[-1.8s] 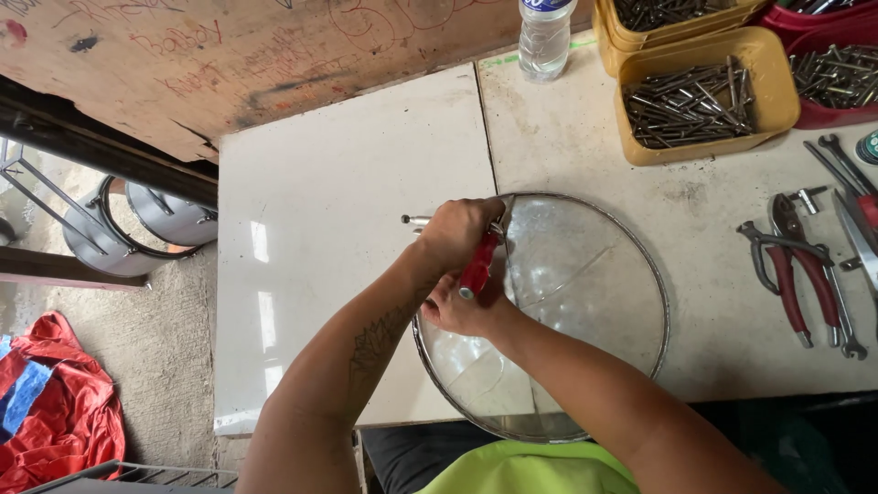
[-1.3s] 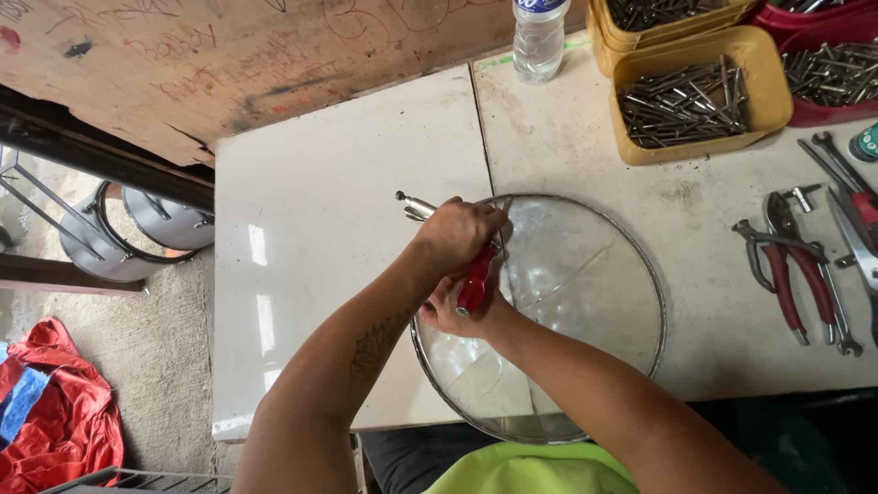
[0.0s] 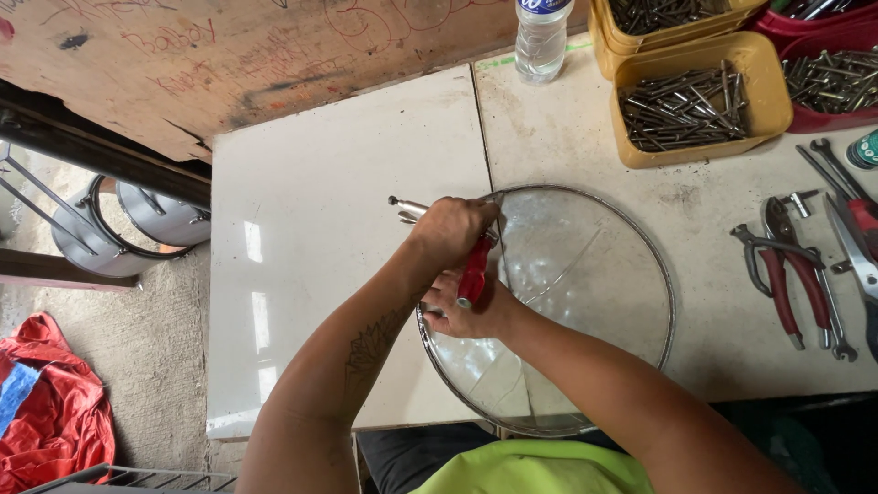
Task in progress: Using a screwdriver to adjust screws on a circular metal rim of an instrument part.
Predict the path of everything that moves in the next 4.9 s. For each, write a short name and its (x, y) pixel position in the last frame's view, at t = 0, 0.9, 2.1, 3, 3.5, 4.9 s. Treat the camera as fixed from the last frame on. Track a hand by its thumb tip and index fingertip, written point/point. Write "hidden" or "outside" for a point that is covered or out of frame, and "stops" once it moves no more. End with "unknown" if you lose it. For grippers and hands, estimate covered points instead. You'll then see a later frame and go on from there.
red-handled flathead screwdriver: (481, 250) (485, 248) (504, 251) (475, 254) (474, 262) (480, 257)
metal locking pliers: (439, 218) (442, 220) (442, 244) (428, 228) (427, 233) (434, 226)
right hand: (423, 317)/(426, 300) (423, 318)/(418, 301) (432, 310)/(448, 299) (428, 321)/(425, 306) (430, 341)/(436, 286) (427, 335)/(428, 278)

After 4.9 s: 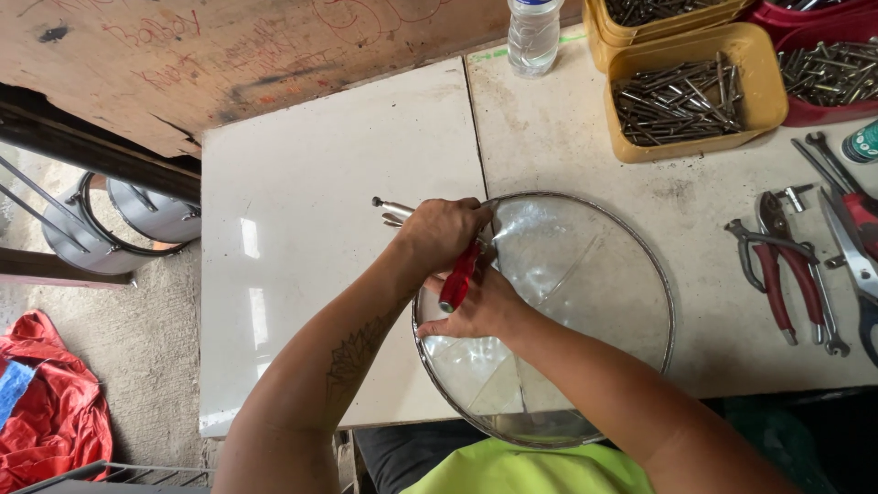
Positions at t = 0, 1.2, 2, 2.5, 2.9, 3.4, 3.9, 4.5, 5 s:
red-handled flathead screwdriver: (472, 255) (460, 261) (467, 283) (509, 269) (502, 280) (513, 279) (520, 299) (493, 295) (484, 306)
metal locking pliers: (425, 224) (398, 254) (412, 310) (406, 363) (429, 333) (430, 327) (421, 354) (456, 354) (452, 357)
left hand: (470, 233)/(476, 232) (438, 245)/(436, 224) (436, 312)/(424, 283) (433, 340)/(411, 315) (449, 324)/(416, 314) (444, 360)/(437, 347) (448, 405)/(459, 336) (463, 374)/(469, 336) (453, 369)/(464, 339)
right hand: (419, 334)/(421, 277) (491, 332)/(472, 311) (466, 329)/(462, 313) (500, 348)/(495, 304) (472, 367)/(491, 332) (485, 362)/(505, 324) (491, 365)/(507, 349) (496, 354)/(496, 341) (497, 370)/(496, 359)

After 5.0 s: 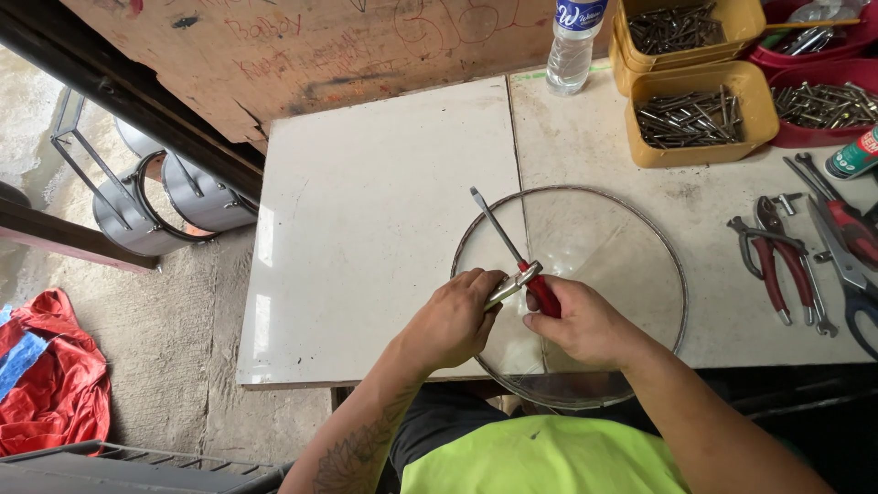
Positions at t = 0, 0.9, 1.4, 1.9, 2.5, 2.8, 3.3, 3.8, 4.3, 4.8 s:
red-handled flathead screwdriver: (521, 263) (515, 268) (510, 263) (457, 256) (517, 228) (515, 232) (508, 225) (507, 218) (508, 231) (513, 235)
metal locking pliers: (494, 296) (489, 296) (480, 286) (451, 251) (473, 218) (472, 219) (470, 205) (474, 208) (469, 206) (474, 221)
left hand: (495, 305)/(505, 283) (501, 312)/(497, 288) (505, 303)/(486, 271) (475, 259)/(463, 243) (512, 224)/(513, 218) (516, 227)/(512, 223) (513, 219)/(508, 217) (511, 209)/(510, 215) (509, 217)/(512, 216) (517, 226)/(516, 216)
right hand: (529, 319)/(528, 311) (525, 322)/(524, 314) (511, 310)/(515, 311) (495, 268)/(495, 226) (489, 245)/(490, 244) (482, 260)/(486, 256) (490, 232)/(487, 232) (489, 234)/(493, 238) (489, 231)/(490, 237) (484, 255)/(487, 249)

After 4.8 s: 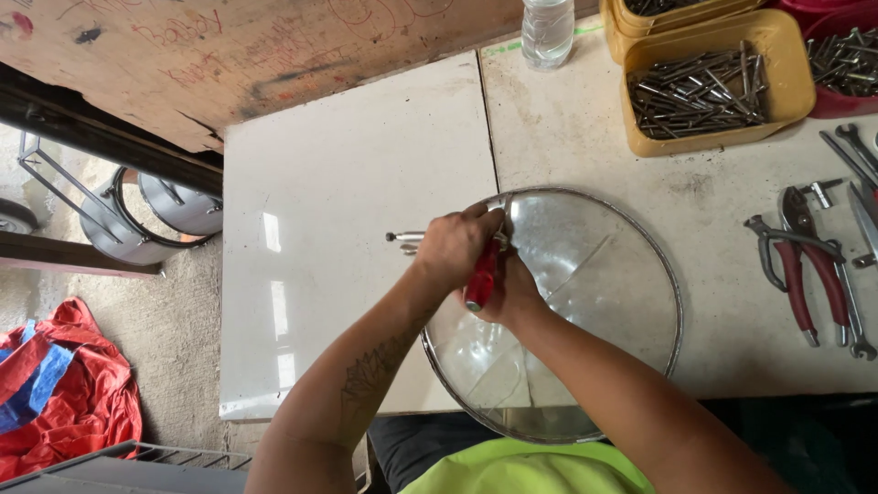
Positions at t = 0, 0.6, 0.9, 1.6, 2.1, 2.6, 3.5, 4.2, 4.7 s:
right hand: (458, 278)/(463, 270) (465, 267)/(468, 274) (460, 268)/(461, 275) (455, 270)/(464, 264) (450, 274)/(464, 269) (445, 280)/(463, 259) (448, 282)/(465, 249) (455, 284)/(461, 263) (449, 281)/(464, 266)

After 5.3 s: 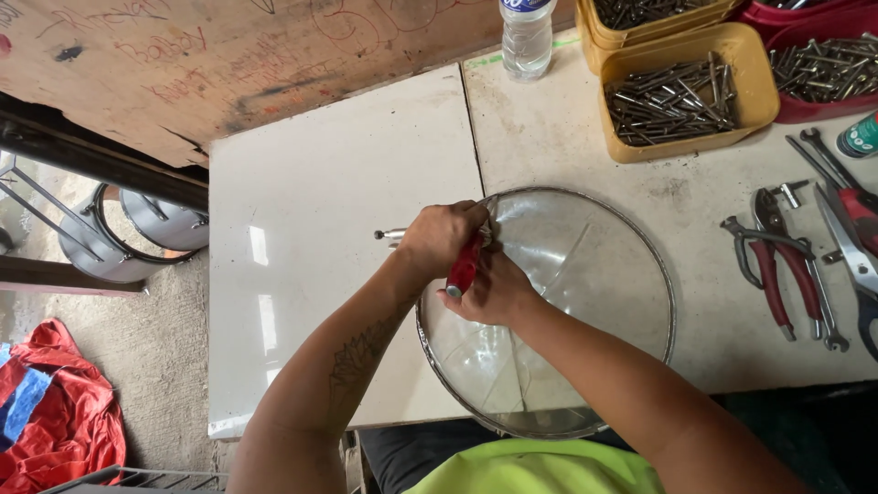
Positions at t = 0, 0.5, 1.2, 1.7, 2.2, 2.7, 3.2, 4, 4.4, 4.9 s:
left hand: (482, 241)/(475, 233) (484, 243)/(482, 235) (490, 238)/(487, 226) (490, 239)/(486, 228) (490, 239)/(487, 228) (465, 232)/(466, 216) (484, 237)/(483, 228) (483, 230)/(484, 225) (486, 231)/(484, 225) (492, 234)/(490, 227)
right hand: (440, 293)/(458, 278) (442, 296)/(462, 283) (445, 299)/(462, 277) (450, 300)/(460, 274) (448, 300)/(461, 279) (435, 297)/(444, 236) (438, 297)/(462, 240) (437, 296)/(458, 248) (439, 296)/(458, 250) (436, 295)/(465, 248)

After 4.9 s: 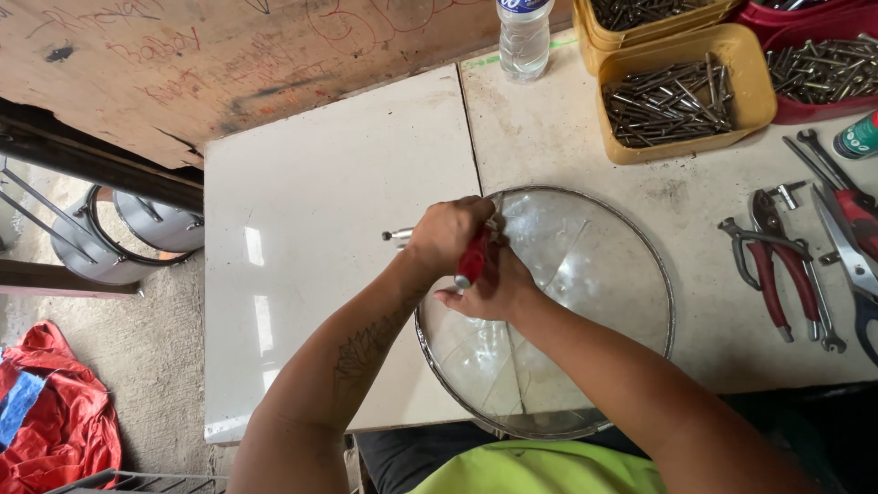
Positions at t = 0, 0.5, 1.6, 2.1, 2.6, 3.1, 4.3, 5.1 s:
red-handled flathead screwdriver: (480, 240) (487, 251) (490, 246) (489, 236) (492, 247) (496, 243) (323, 363) (345, 308)
metal locking pliers: (438, 232) (439, 234) (444, 236) (447, 226) (444, 227) (447, 231) (284, 402) (301, 323)
left hand: (492, 234)/(489, 227) (496, 238)/(495, 232) (500, 235)/(495, 227) (499, 235)/(495, 224) (500, 236)/(499, 226) (506, 238)/(503, 222) (328, 366)/(315, 360) (320, 283)/(315, 280)
right hand: (435, 296)/(464, 248) (443, 295)/(466, 257) (439, 298)/(466, 255) (444, 299)/(467, 259) (444, 298)/(461, 257) (436, 298)/(457, 251) (697, 289)/(709, 274) (683, 292)/(698, 281)

